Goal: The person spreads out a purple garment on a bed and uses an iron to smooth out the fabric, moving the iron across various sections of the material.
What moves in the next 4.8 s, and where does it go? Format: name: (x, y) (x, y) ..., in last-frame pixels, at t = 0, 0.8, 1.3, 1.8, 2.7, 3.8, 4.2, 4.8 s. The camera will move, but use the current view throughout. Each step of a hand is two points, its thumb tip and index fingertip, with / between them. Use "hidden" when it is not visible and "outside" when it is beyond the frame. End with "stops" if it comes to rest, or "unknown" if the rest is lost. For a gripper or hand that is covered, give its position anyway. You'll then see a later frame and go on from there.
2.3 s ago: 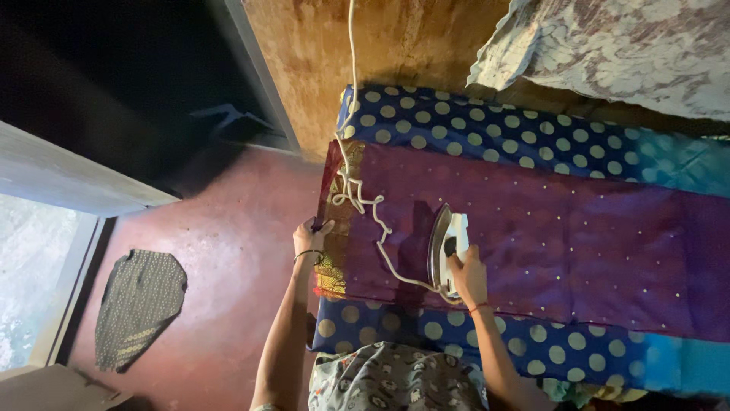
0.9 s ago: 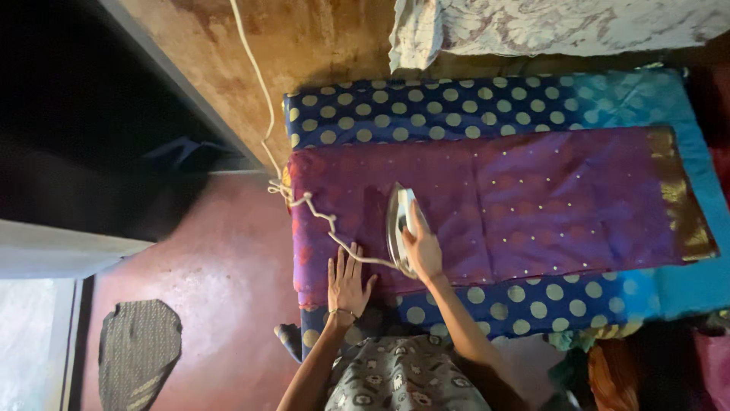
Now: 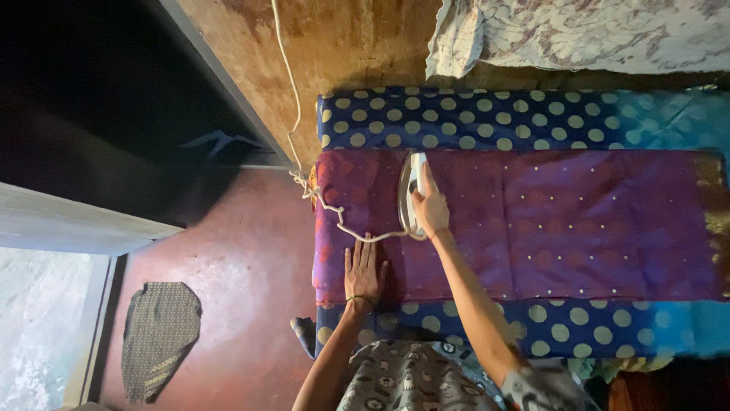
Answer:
white corded clothes iron: (415, 194) (406, 185) (419, 239) (442, 202) (459, 248) (470, 241) (485, 175) (486, 260)
left hand: (385, 262)/(372, 237) (379, 281)/(374, 254) (382, 277)/(372, 249) (389, 269)/(375, 243) (386, 271)/(374, 249) (387, 269)/(381, 244) stops
right hand: (413, 192)/(428, 161) (405, 183)/(418, 151) (417, 240)/(434, 211) (440, 200)/(461, 171) (462, 250)/(482, 221) (471, 240)/(489, 210) (486, 173)/(507, 144) (486, 264)/(508, 234)

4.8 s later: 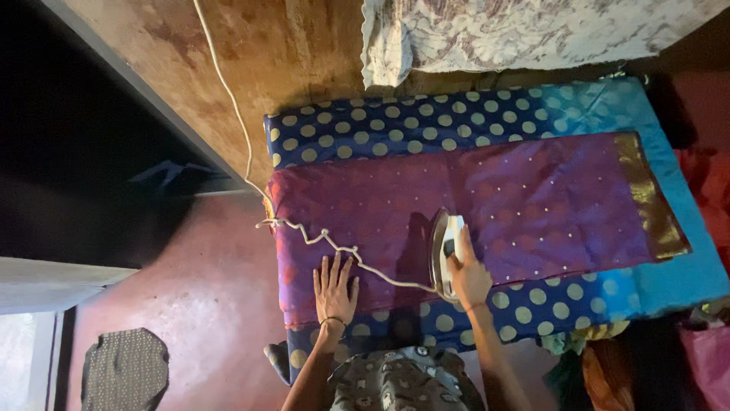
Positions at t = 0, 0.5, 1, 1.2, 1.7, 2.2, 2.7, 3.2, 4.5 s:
white corded clothes iron: (449, 255) (442, 211) (438, 215) (440, 258) (444, 212) (443, 190) (455, 242) (435, 173) (432, 173)
left hand: (355, 279)/(347, 257) (355, 278)/(347, 256) (355, 280)/(347, 259) (356, 286)/(348, 261) (392, 283)/(374, 259) (409, 290)/(390, 265) (407, 273)/(391, 247) stops
right hand: (450, 258)/(466, 227) (444, 212)/(458, 182) (442, 216)/(456, 185) (444, 258)/(462, 229) (446, 210)/(454, 178) (442, 191)/(447, 155) (456, 246)/(461, 213) (435, 173)/(440, 139) (433, 170)/(444, 161)

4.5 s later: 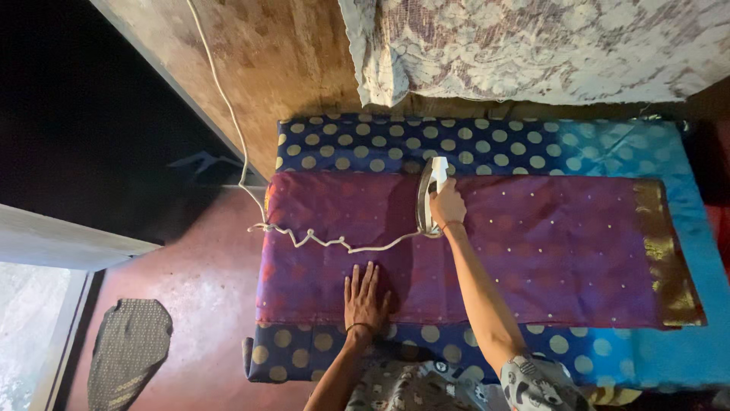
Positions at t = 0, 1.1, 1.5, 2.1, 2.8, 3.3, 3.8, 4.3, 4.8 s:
white corded clothes iron: (433, 196) (429, 209) (428, 227) (430, 246) (429, 240) (430, 254) (426, 209) (428, 280) (420, 206)
right hand: (435, 193)/(448, 186) (429, 204)/(444, 200) (429, 213)/(442, 219) (429, 231)/(442, 229) (429, 229)/(442, 223) (428, 243)/(440, 237) (425, 196)/(438, 199) (427, 271)/(440, 268) (417, 189)/(428, 194)

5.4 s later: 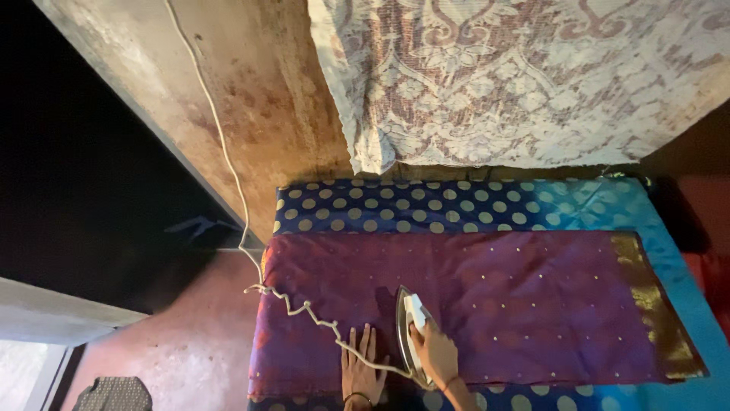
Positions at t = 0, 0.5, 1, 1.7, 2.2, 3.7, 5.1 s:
white corded clothes iron: (415, 335) (405, 276) (413, 295) (415, 286) (422, 315) (436, 351) (425, 326)
left hand: (386, 360)/(369, 329) (387, 360)/(371, 331) (385, 360)/(374, 332) (382, 355)/(375, 331) (382, 353)/(376, 332) (376, 347)/(370, 321) (370, 352)/(363, 326)
right hand: (412, 324)/(424, 324) (402, 263)/(414, 260) (411, 281)/(423, 272) (411, 269)/(423, 268) (421, 296)/(431, 290) (438, 325)/(450, 322) (423, 314)/(434, 307)

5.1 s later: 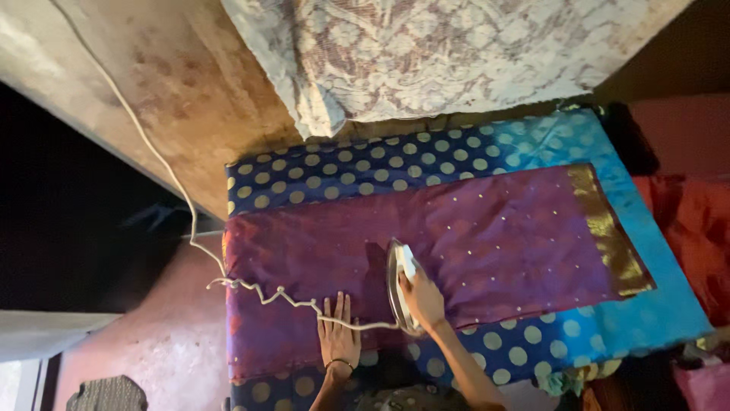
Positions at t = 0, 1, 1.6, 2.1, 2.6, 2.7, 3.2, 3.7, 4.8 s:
white corded clothes iron: (405, 285) (421, 260) (410, 224) (423, 282) (416, 287) (413, 292) (380, 302) (400, 300) (412, 292)
purple sari with gold border: (433, 259) (433, 259) (433, 259) (433, 259) (433, 259) (433, 259) (421, 261) (399, 256) (407, 251)
left hand: (355, 319)/(345, 296) (398, 339)/(402, 331) (404, 339)/(396, 306) (371, 315)/(346, 287) (300, 230)/(286, 213) (286, 221)/(275, 207) (258, 230)/(262, 224) (296, 267)/(274, 243) (365, 318)/(335, 289)
right hand: (401, 274)/(412, 266) (422, 263)/(417, 245) (409, 215)/(409, 209) (421, 270)/(430, 271) (416, 284)/(424, 283) (412, 289)/(423, 290) (377, 299)/(391, 296) (399, 299)/(408, 286) (408, 280)/(418, 272)

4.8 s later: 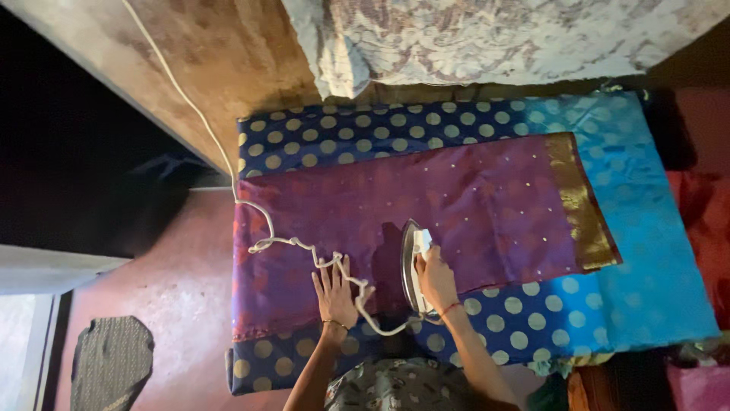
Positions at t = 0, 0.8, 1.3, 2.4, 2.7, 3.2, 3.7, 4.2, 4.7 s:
white corded clothes iron: (420, 268) (421, 208) (433, 247) (443, 260) (439, 216) (441, 209) (447, 249) (451, 177) (461, 254)
left hand: (370, 288)/(342, 258) (372, 286)/(344, 258) (368, 285)/(344, 256) (368, 285)/(342, 257) (370, 281)/(342, 255) (369, 280)/(342, 254) (369, 279)/(342, 253) (370, 280)/(344, 253) (382, 305)/(374, 277)
right hand: (417, 255)/(428, 249) (418, 194)/(432, 186) (435, 232)/(446, 230) (445, 248)/(455, 245) (441, 201)/(453, 196) (441, 192)/(453, 187) (451, 235)/(464, 232) (452, 162)/(465, 158) (465, 240)/(477, 238)

